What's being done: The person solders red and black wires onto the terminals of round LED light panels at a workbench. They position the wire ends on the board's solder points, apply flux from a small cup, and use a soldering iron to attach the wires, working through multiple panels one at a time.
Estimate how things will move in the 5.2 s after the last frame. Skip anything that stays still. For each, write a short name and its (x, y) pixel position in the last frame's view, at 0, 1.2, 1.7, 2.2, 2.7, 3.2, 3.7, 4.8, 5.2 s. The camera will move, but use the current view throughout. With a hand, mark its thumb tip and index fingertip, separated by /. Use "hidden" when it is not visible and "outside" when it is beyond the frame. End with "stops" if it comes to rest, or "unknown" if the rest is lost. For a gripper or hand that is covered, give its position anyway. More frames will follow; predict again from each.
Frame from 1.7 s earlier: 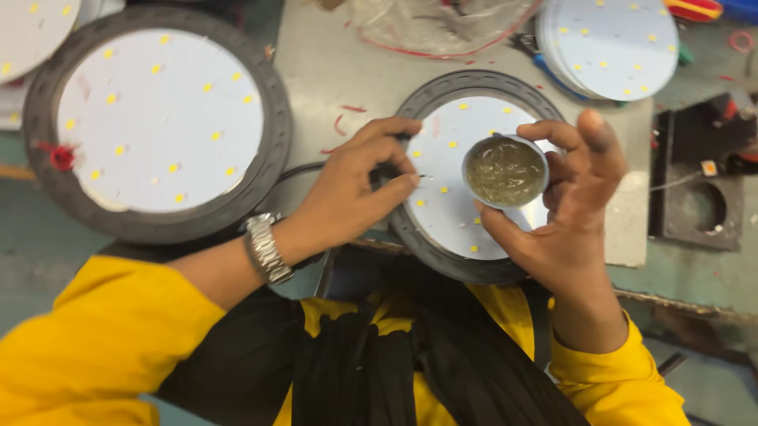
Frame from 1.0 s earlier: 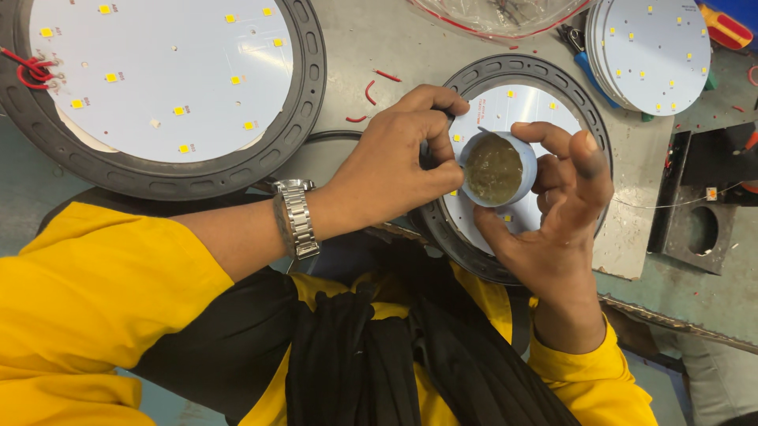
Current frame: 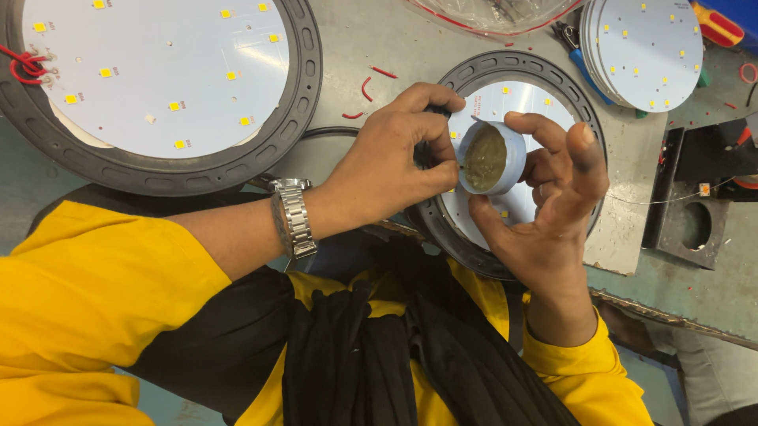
small blue flux cup: (491, 157) (493, 162) (638, 155) (623, 160) stops
round white LED board: (512, 169) (512, 169) (512, 169) (512, 169) (513, 170) (509, 171) (502, 173) (496, 173) (496, 173)
red and black wire ends: (459, 166) (463, 164) (446, 157) (422, 156) (417, 157) (419, 161) (406, 159) (366, 157) (358, 162)
left hand: (450, 174)/(437, 164) (453, 166)/(444, 161) (436, 164)/(425, 160) (420, 166)/(401, 158) (410, 170)/(404, 161) (413, 166)/(406, 160) (400, 169)/(390, 162) (360, 160)/(358, 156) (351, 163)/(353, 155)
right hand: (469, 190)/(576, 133) (472, 192)/(589, 135) (587, 182)/(727, 161) (584, 194)/(660, 173) (444, 270)/(466, 212) (435, 260)/(461, 205) (430, 262)/(461, 210) outside/(741, 232) outside

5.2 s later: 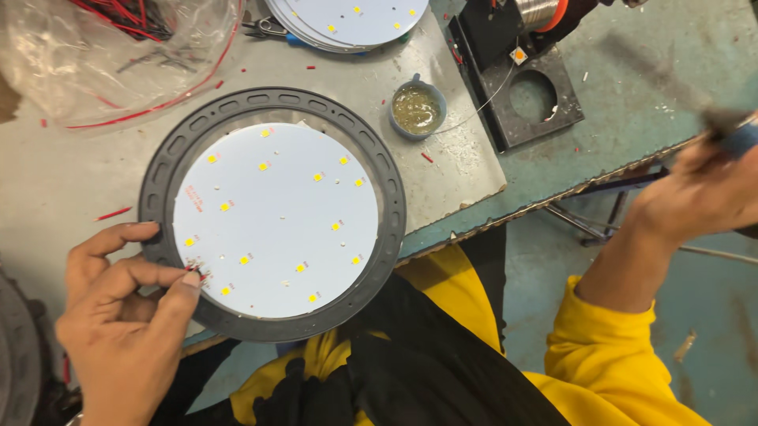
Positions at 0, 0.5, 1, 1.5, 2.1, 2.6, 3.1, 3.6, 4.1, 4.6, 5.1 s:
blue-handled soldering iron: (725, 123) (563, 129) (574, 133) (553, 139) (576, 131) (619, 97) (590, 113) (633, 111) (557, 71) (404, 136) (369, 158)
red and black wire ends: (195, 273) (203, 270) (206, 267) (207, 267) (206, 266) (212, 257) (209, 261) (211, 261) (228, 235) hidden hidden
left hand: (188, 280)/(183, 273) (199, 278)/(192, 274) (201, 276)/(197, 273) (202, 276)/(198, 273) (203, 273)/(199, 270) (215, 264)/(207, 265) (209, 271)/(205, 273) (210, 270)/(205, 268) (231, 247)/(218, 245) (235, 233)/(223, 242) (233, 232)/(224, 244)
right hand: (748, 132)/(731, 125) (558, 114)/(558, 119) (579, 115)/(583, 121) (540, 125)/(546, 130) (572, 113)/(588, 111) (641, 88)/(630, 93) (595, 94)/(591, 103) (652, 89)/(621, 105) (576, 58)/(551, 87) (416, 120)/(425, 126) (368, 138)/(384, 137)

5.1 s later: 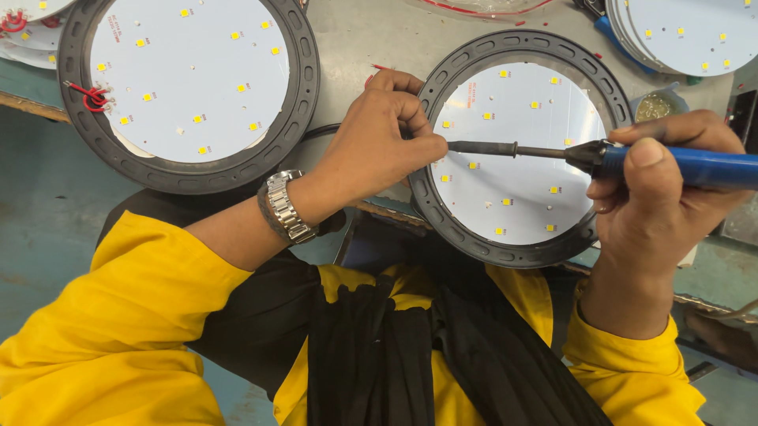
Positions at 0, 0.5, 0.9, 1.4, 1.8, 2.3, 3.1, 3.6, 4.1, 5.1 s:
blue-handled soldering iron: (616, 161) (603, 160) (613, 158) (597, 161) (612, 159) (593, 159) (607, 155) (680, 205) (659, 197) (706, 208)
left hand: (438, 147)/(417, 151) (436, 148)/(413, 150) (434, 149)/(415, 150) (431, 149)/(413, 151) (431, 149)/(410, 153) (437, 145)/(404, 152) (436, 143)/(404, 148) (398, 145)/(404, 136) (410, 180)/(421, 163) (416, 170)/(423, 159)
right hand: (649, 143)/(637, 153) (635, 145)/(624, 156) (652, 140)/(634, 153) (625, 143)/(613, 156) (647, 142)/(633, 155) (618, 141)/(604, 151) (641, 135)/(624, 150) (699, 231)/(684, 240) (687, 255)/(694, 274) (744, 215)/(702, 185)

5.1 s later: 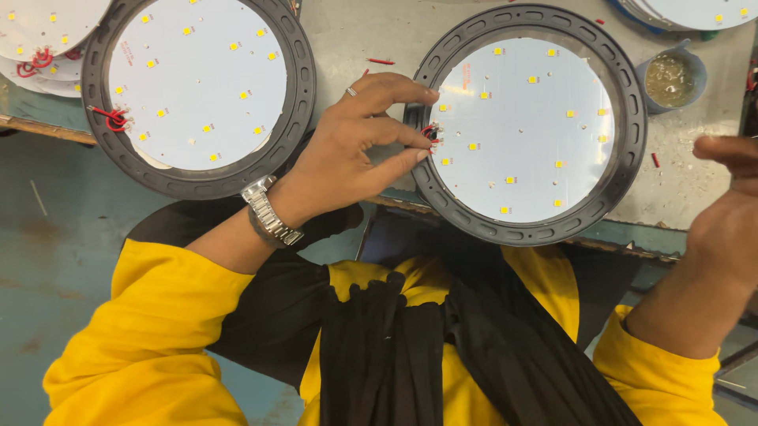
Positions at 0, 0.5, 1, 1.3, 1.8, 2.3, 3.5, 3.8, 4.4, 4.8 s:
small blue flux cup: (673, 79) (673, 79) (673, 79) (673, 79) (670, 95) hidden (387, 155) (403, 150) (416, 150) (426, 146)
blue-handled soldering iron: (737, 171) outside outside outside outside hidden (624, 100) (610, 110) (617, 114) (617, 115)
red and black wire ends: (431, 134) (434, 138) (432, 139) (428, 142) (439, 137) hidden (482, 131) (482, 134) (485, 133) (491, 135)
left hand: (419, 159)/(425, 146) (424, 160)/(418, 156) (424, 155)/(411, 153) (419, 156)/(411, 153) (431, 157)/(414, 152) (486, 116)/(481, 102) (471, 146)/(463, 133) (471, 144)/(462, 132) (473, 145)/(460, 132) (484, 143)/(462, 129)
right hand: outside/(732, 147) (715, 122)/outside (667, 120)/outside (664, 137)/outside (685, 112)/(738, 78) outside (506, 171)/(588, 129) (489, 156)/(570, 134) (489, 171)/(579, 139) (487, 164)/(577, 140)

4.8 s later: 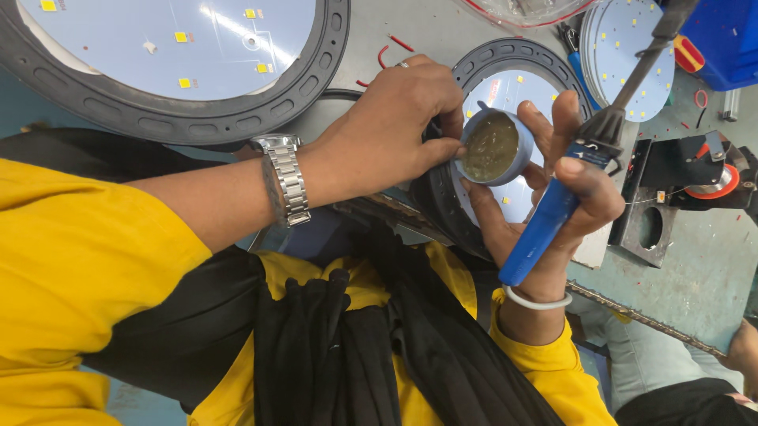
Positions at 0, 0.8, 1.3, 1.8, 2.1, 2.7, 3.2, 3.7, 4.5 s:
small blue flux cup: (494, 147) (498, 149) (512, 147) (648, 202) (634, 215) (598, 201) (585, 199) stops
blue-handled soldering iron: (585, 163) (582, 162) (588, 161) (650, 284) (620, 296) (602, 259) (587, 251) (583, 250) (610, 306)
red and black wire ends: (463, 149) (457, 148) (455, 140) (438, 140) (425, 142) (416, 141) (416, 138) (409, 143) (334, 142)
left hand: (456, 154)/(441, 135) (450, 154)/(439, 131) (445, 150)/(435, 137) (427, 156)/(415, 152) (417, 158)/(409, 149) (404, 153)/(396, 150) (401, 157)/(405, 144) (399, 161)/(391, 155) (324, 151)/(315, 153)
right hand: (455, 175)/(555, 176) (461, 184)/(557, 173) (473, 180)/(566, 170) (591, 219)/(670, 223) (600, 225)/(616, 220) (552, 215)/(607, 198) (537, 221)/(593, 205) (533, 214)/(596, 201) (619, 299)/(612, 296)

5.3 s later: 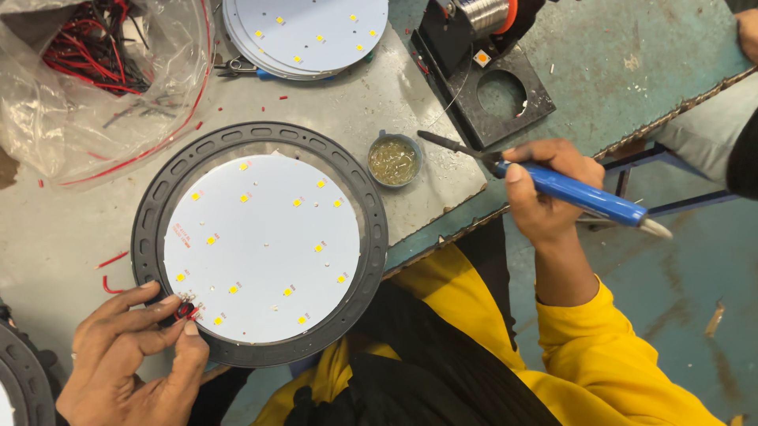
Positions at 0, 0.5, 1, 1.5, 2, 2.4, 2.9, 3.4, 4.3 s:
blue-handled soldering iron: (521, 173) (582, 155) (447, 183) (387, 206) (399, 197) (400, 200) (385, 210) (382, 205) (456, 168)
red and black wire ends: (187, 311) (197, 300) (218, 267) (224, 259) (227, 257) (223, 262) (224, 262) (224, 259) (211, 274)
left hand: (191, 323)/(180, 334) (205, 314)/(188, 313) (225, 284)/(214, 290) (232, 276)/(220, 281) (233, 272)/(224, 281) (230, 279)/(220, 288) (235, 277)/(220, 286) (235, 275)/(220, 284) (207, 290)/(173, 273)
right hand: (510, 164)/(516, 157) (579, 146)/(575, 146) (446, 183)/(450, 176) (388, 196)/(400, 183) (405, 187)/(414, 164) (407, 192)/(413, 170) (387, 200)/(394, 182) (385, 193)/(393, 180) (477, 163)/(463, 148)

